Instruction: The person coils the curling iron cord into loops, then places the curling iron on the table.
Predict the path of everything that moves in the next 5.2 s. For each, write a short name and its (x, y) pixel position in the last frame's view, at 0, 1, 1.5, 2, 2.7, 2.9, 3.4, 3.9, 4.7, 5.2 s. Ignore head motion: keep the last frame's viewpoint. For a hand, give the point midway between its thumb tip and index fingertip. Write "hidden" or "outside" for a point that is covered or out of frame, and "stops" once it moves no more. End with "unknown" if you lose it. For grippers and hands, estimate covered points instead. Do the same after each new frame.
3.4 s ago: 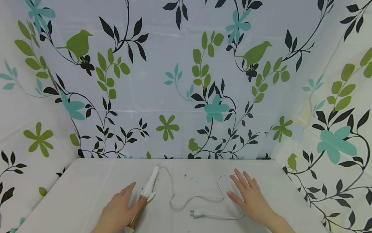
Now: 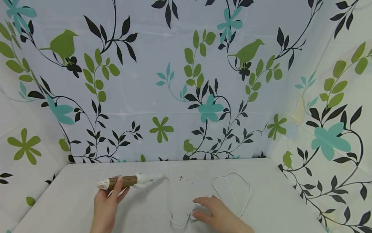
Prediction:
white and gold curling iron with cord: (138, 179) (146, 175) (147, 172) (147, 173) (152, 177) (153, 178) (151, 177) (153, 179) (153, 183) (152, 182)
left hand: (118, 175) (119, 171) (130, 170) (130, 170) (136, 172) (137, 173) (136, 171) (137, 172) (136, 174) (135, 174)
right hand: (191, 209) (183, 197) (187, 192) (187, 203) (183, 220) (182, 222) (189, 205) (194, 178) (195, 167) (193, 170)

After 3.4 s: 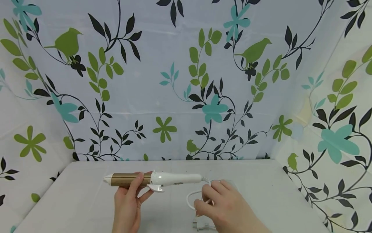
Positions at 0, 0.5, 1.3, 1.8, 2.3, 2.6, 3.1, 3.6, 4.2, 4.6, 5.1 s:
white and gold curling iron with cord: (155, 179) (157, 180) (156, 184) (156, 183) (156, 181) (154, 181) (153, 181) (152, 180) (150, 179) (148, 177) (146, 176)
left hand: (139, 172) (141, 173) (139, 175) (138, 174) (137, 174) (135, 174) (135, 174) (132, 173) (131, 173) (130, 173) (128, 172)
right hand: (193, 208) (198, 181) (199, 169) (197, 172) (193, 180) (190, 189) (187, 196) (185, 209) (190, 218) (192, 225) (195, 224)

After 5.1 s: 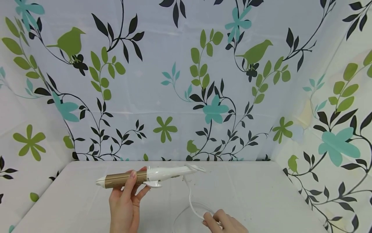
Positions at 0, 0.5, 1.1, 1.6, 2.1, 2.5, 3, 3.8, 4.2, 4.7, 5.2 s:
white and gold curling iron with cord: (149, 175) (151, 175) (151, 177) (152, 180) (155, 181) (156, 182) (155, 182) (154, 180) (154, 180) (154, 179) (151, 176)
right hand: (198, 222) (204, 208) (209, 196) (207, 171) (203, 159) (198, 170) (191, 185) (186, 200) (181, 212) (173, 224) (177, 227)

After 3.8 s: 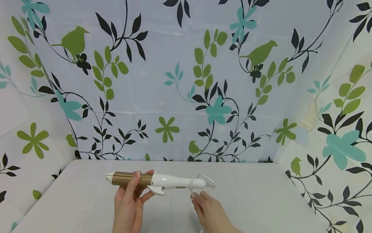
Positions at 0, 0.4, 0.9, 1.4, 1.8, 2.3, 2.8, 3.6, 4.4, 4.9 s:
white and gold curling iron with cord: (156, 181) (156, 180) (156, 179) (153, 176) (151, 173) (153, 159) (156, 163) (160, 167) (160, 169) (161, 171)
left hand: (136, 172) (137, 172) (137, 172) (134, 171) (132, 169) (135, 157) (139, 161) (144, 164) stops
right hand: (188, 201) (183, 213) (175, 225) (178, 228) (185, 211) (192, 184) (184, 188) (178, 178) (194, 153) (195, 150)

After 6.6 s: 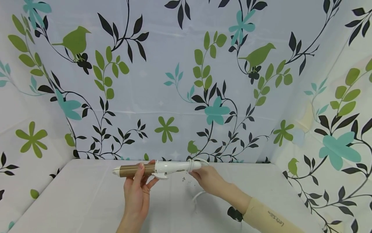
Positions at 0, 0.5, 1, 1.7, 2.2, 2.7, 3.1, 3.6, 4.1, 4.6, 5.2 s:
right hand: (186, 172) (187, 177) (188, 186) (190, 186) (192, 173) (192, 160) (196, 155) (195, 151) (192, 154) (188, 165) (186, 171)

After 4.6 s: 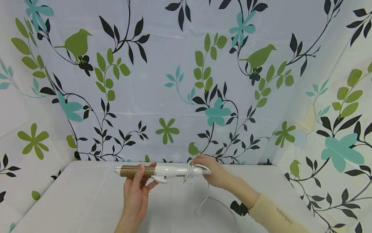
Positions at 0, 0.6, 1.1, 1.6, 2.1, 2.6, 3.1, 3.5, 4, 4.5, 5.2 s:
right hand: (189, 167) (187, 173) (189, 184) (185, 185) (180, 189) (174, 196) (172, 200) (173, 201) (181, 190) (182, 177) (196, 163)

